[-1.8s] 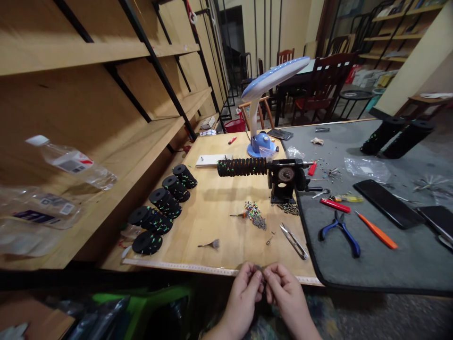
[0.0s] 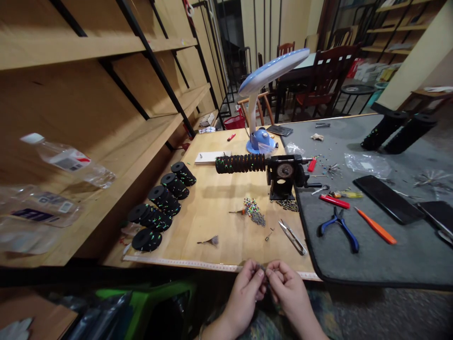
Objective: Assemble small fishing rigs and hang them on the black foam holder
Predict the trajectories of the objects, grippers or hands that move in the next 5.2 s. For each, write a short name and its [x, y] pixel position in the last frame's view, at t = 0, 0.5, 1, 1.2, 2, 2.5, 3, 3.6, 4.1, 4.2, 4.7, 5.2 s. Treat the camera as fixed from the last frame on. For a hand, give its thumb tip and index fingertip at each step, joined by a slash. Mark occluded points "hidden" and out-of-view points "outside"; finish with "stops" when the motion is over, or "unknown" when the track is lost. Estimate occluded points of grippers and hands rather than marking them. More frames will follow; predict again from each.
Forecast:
tan bunch of stoppers on wire loops: [263, 268] [263, 269] [262, 272] [256, 271] [266, 270] [273, 270] [258, 261] [252, 264] [252, 264] [252, 264] [253, 266] [256, 268]
small fishing rig on thin line: [269, 234] [269, 234] [269, 234] [269, 234] [269, 234] [269, 234] [269, 237] [279, 237] stops
left hand: [265, 268]/[260, 278] [264, 266]/[262, 275] [264, 270]/[262, 278] [259, 268]/[257, 276] [269, 291]/[273, 298] [275, 266]/[270, 268] [261, 258]/[258, 264] [257, 262]/[255, 270] [258, 263]/[255, 272] [258, 263]/[255, 272] [260, 265]/[257, 273] [263, 269]/[260, 276]
right hand: [265, 265]/[266, 274] [268, 268]/[269, 277] [268, 268]/[265, 269] [268, 277]/[268, 272] [275, 303]/[262, 281] [272, 277]/[265, 268] [273, 269]/[272, 280] [271, 274]/[269, 277] [270, 280]/[263, 274] [270, 280]/[263, 274] [269, 277]/[262, 273] [267, 277]/[264, 262]

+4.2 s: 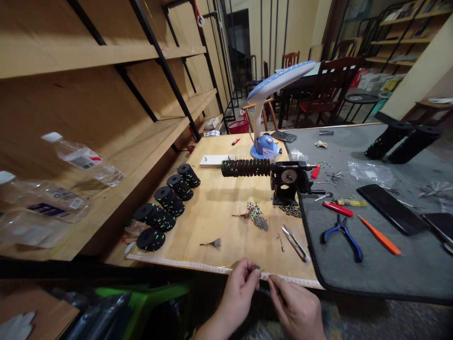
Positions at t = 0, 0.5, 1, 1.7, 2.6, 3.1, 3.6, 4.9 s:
tan bunch of stoppers on wire loops: [254, 268] [256, 270] [259, 272] [263, 275] [265, 276] [263, 274] [261, 274] [257, 273]
left hand: [261, 267]/[258, 276] [263, 269]/[259, 278] [265, 273]/[262, 280] [267, 275]/[262, 285] [269, 274]/[264, 284] [267, 275]/[264, 281] [268, 275]/[264, 280] [266, 276]/[266, 271]
right hand: [272, 285]/[265, 279] [271, 282]/[264, 278] [269, 282]/[266, 267] [267, 280]/[261, 279] [268, 276]/[272, 283] [275, 274]/[277, 283] [277, 282]/[274, 285] [270, 282]/[268, 290]

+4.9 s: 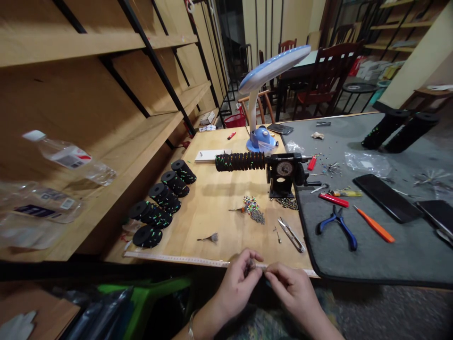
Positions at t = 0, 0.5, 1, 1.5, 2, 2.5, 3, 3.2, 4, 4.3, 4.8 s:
tan bunch of stoppers on wire loops: [253, 265] [242, 258] [249, 261] [257, 265] [266, 269] [262, 268] stops
left hand: [262, 268]/[262, 263] [248, 254]/[249, 251] [264, 261]/[260, 269] [267, 262]/[260, 270] [267, 266]/[264, 275] [263, 265]/[257, 270] [267, 265]/[259, 274] [265, 264]/[257, 273] [258, 267]/[259, 276] [257, 272]/[262, 277] [258, 275]/[264, 279]
right hand: [266, 273]/[265, 282] [276, 266]/[278, 277] [276, 273]/[272, 277] [276, 278]/[269, 275] [263, 273]/[260, 272] [271, 266]/[272, 276] [265, 269]/[270, 284] [264, 269]/[269, 284] [264, 266]/[270, 283] [263, 265]/[268, 279] [262, 268]/[261, 271]

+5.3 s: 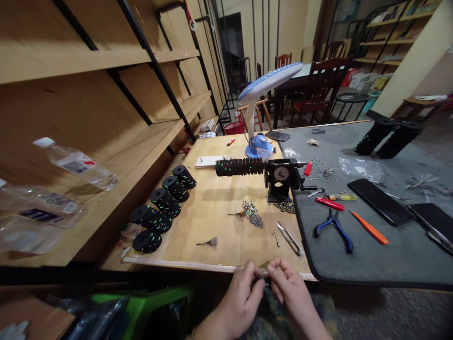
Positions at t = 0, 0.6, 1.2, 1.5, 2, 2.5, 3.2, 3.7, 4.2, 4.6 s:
tan bunch of stoppers on wire loops: [263, 274] [265, 272] [262, 269] [251, 263] [241, 252] hidden hidden hidden [230, 227] [230, 227]
left hand: [261, 281]/[261, 287] [264, 278]/[261, 284] [264, 272]/[264, 276] [256, 261]/[258, 262] [246, 248]/[247, 248] [268, 260]/[263, 267] [262, 263]/[262, 273] [242, 232]/[246, 229] [208, 229]/[216, 225] [205, 245]/[210, 246]
right hand: [269, 262]/[270, 272] [271, 264]/[272, 273] [265, 264]/[265, 273] [258, 275]/[265, 287] [274, 265]/[275, 277] [269, 271]/[272, 282] [260, 266]/[259, 267] [270, 261]/[272, 271] [270, 263]/[271, 273] [268, 265]/[268, 276]

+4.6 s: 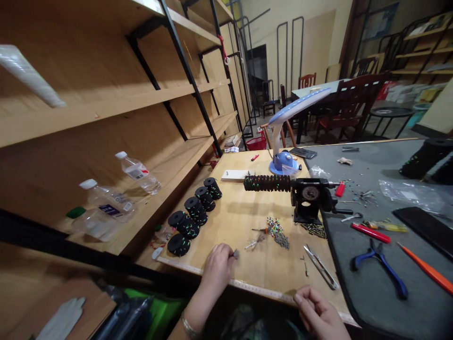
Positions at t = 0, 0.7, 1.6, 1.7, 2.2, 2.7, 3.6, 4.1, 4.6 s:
gray bunch of stoppers with dark stem: [235, 254] [281, 296] [273, 297] [271, 296] [270, 299] [272, 304] [275, 309] [278, 312] [274, 306]
left hand: [229, 258]/[234, 260] [289, 302]/[279, 307] [288, 301]/[283, 309] [286, 299]/[282, 307] [285, 299]/[280, 307] [279, 303]/[280, 309] [279, 308]/[282, 312] [282, 312]/[286, 318] [289, 314]/[286, 312]
right hand: [297, 292]/[296, 307] [291, 294]/[290, 308] [289, 299]/[289, 315] [289, 302]/[291, 320] [288, 304]/[292, 325] [286, 305]/[292, 325] [286, 302]/[291, 322] [290, 301]/[288, 312] [297, 296]/[296, 311]

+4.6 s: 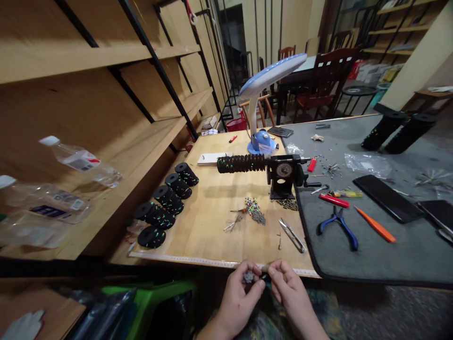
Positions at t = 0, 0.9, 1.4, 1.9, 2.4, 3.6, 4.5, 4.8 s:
gray bunch of stoppers with dark stem: [250, 277] [235, 273] [208, 266] [211, 263] [219, 246] [217, 230] stops
small fishing rig on thin line: [280, 241] [280, 241] [277, 245] [275, 249] [277, 245] stops
metal thread snips: [292, 235] [292, 235] [292, 235] [292, 235] [292, 235] [292, 235] [303, 225] [286, 266]
left hand: [264, 280]/[261, 278] [254, 280]/[250, 285] [227, 269]/[227, 272] [237, 267]/[231, 271] [233, 246]/[234, 247] [267, 250]/[266, 253] [261, 248]/[260, 254] [263, 251]/[264, 257]
right hand: [270, 264]/[270, 275] [255, 277]/[258, 288] [271, 245]/[268, 250] [281, 248]/[273, 239] [255, 261]/[257, 272] [272, 256]/[267, 248] [304, 234]/[307, 239] [289, 264]/[287, 264]

